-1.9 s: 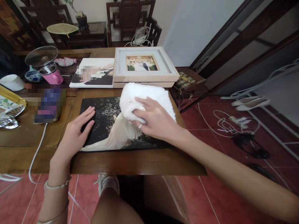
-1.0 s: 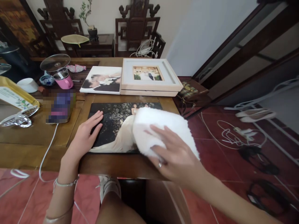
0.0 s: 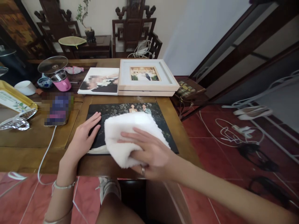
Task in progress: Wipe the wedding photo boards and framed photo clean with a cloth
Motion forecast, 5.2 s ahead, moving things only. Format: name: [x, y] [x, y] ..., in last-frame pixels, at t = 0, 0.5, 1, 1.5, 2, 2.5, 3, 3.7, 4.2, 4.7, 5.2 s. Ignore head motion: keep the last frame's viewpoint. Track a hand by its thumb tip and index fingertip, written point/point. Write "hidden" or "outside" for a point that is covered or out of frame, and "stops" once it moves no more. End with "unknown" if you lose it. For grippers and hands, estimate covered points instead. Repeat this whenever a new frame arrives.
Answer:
white fluffy cloth: [133, 137] [134, 116] [138, 114] [121, 141] [131, 112] [142, 110] [165, 144] [162, 137] [162, 112] [163, 143] [156, 109]
left hand: [102, 125]/[104, 116] [97, 123]/[101, 113] [98, 124]/[101, 115] [84, 123]/[89, 108] [100, 127]/[101, 117] stops
right hand: [130, 161]/[126, 158] [123, 129]/[119, 126] [128, 129]/[124, 128] [112, 169]/[107, 164] [116, 106]/[124, 117] [131, 109]/[132, 119] [164, 167]/[164, 172] [156, 159]/[155, 163] [152, 117]/[151, 122] [160, 167]/[161, 173] [146, 113]/[146, 120]

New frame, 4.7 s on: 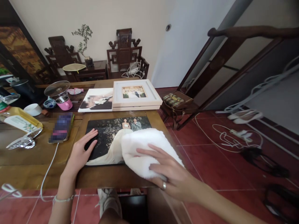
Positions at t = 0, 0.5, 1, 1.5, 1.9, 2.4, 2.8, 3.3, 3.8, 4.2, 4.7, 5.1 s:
white fluffy cloth: [149, 152] [143, 123] [143, 139] [143, 127] [140, 145] [138, 122] [136, 157] [140, 125] [136, 133] [135, 128] [131, 127] [128, 128]
right hand: [148, 174]/[149, 180] [135, 127]/[137, 132] [138, 155]/[136, 156] [136, 140]/[136, 144] [139, 167]/[140, 169] [131, 134]/[132, 136] [138, 185]/[135, 184] [132, 136]/[134, 140] [132, 147]/[130, 148] [125, 146]/[124, 146] [123, 140]/[121, 140] [118, 144]/[116, 143]

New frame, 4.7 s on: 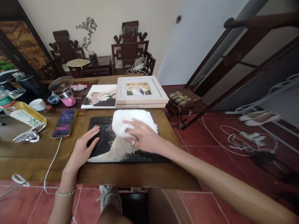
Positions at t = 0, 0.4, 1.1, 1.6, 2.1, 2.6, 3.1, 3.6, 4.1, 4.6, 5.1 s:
white fluffy cloth: [134, 125] [131, 126] [128, 118] [123, 131] [112, 151] [117, 123] [134, 121] [149, 153] [143, 118] [145, 151] [142, 119]
left hand: [100, 138]/[102, 130] [99, 138]/[101, 128] [97, 136]/[100, 127] [97, 136]/[100, 127] [85, 132]/[91, 120] [99, 137]/[103, 129] stops
right hand: [126, 138]/[123, 138] [120, 141]/[118, 140] [114, 131]/[113, 129] [115, 147]/[113, 145] [98, 178]/[96, 172] [103, 119]/[110, 129] [122, 117]/[131, 125] [144, 173]/[139, 174] [134, 116]/[142, 125] [143, 172]/[140, 174] [133, 120]/[140, 128]

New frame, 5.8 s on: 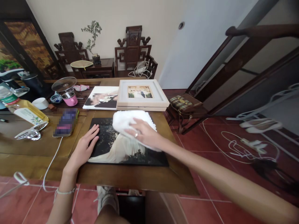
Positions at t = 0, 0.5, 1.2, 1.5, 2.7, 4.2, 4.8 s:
white fluffy cloth: [135, 126] [124, 158] [124, 154] [123, 147] [116, 124] [145, 125] [137, 156]
right hand: [125, 131]/[126, 136] [115, 184]/[112, 179] [112, 181]/[108, 180] [114, 168]/[113, 172] [102, 121]/[112, 128] [138, 128]/[145, 136] [131, 177]/[128, 178]

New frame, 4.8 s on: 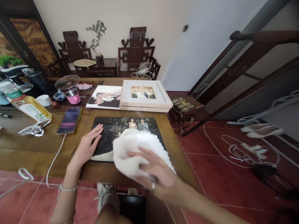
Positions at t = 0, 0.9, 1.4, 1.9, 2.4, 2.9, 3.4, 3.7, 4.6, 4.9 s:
white fluffy cloth: [141, 155] [132, 136] [128, 136] [126, 125] [126, 150] [129, 127] [124, 154] [130, 127] [157, 126] [151, 155]
left hand: [103, 136]/[106, 128] [102, 135]/[106, 128] [102, 136]/[106, 128] [102, 135]/[106, 128] [102, 136]/[106, 128] [98, 134]/[101, 123] [97, 133]/[99, 122] [103, 136]/[105, 128] stops
right hand: [135, 175]/[132, 176] [121, 142]/[132, 153] [115, 148]/[123, 157] [114, 128]/[120, 137] [114, 173]/[110, 173] [113, 132]/[114, 138] [116, 177]/[116, 183] [117, 123]/[130, 130] [152, 125]/[161, 135] [149, 173]/[156, 185]

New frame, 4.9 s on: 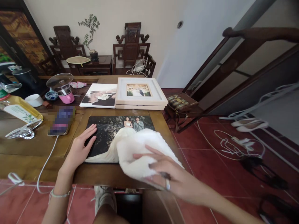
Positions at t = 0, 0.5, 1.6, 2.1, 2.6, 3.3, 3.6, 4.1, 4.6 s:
white fluffy cloth: [146, 154] [145, 120] [142, 122] [134, 151] [128, 124] [123, 125] [120, 143] [129, 125] [109, 153]
right hand: [144, 174]/[151, 185] [137, 117]/[149, 125] [135, 123]/[144, 133] [131, 171]/[131, 174] [115, 125]/[126, 135] [110, 123]/[124, 132] [107, 159]/[111, 165] [117, 127]/[125, 138] [96, 178]/[112, 185]

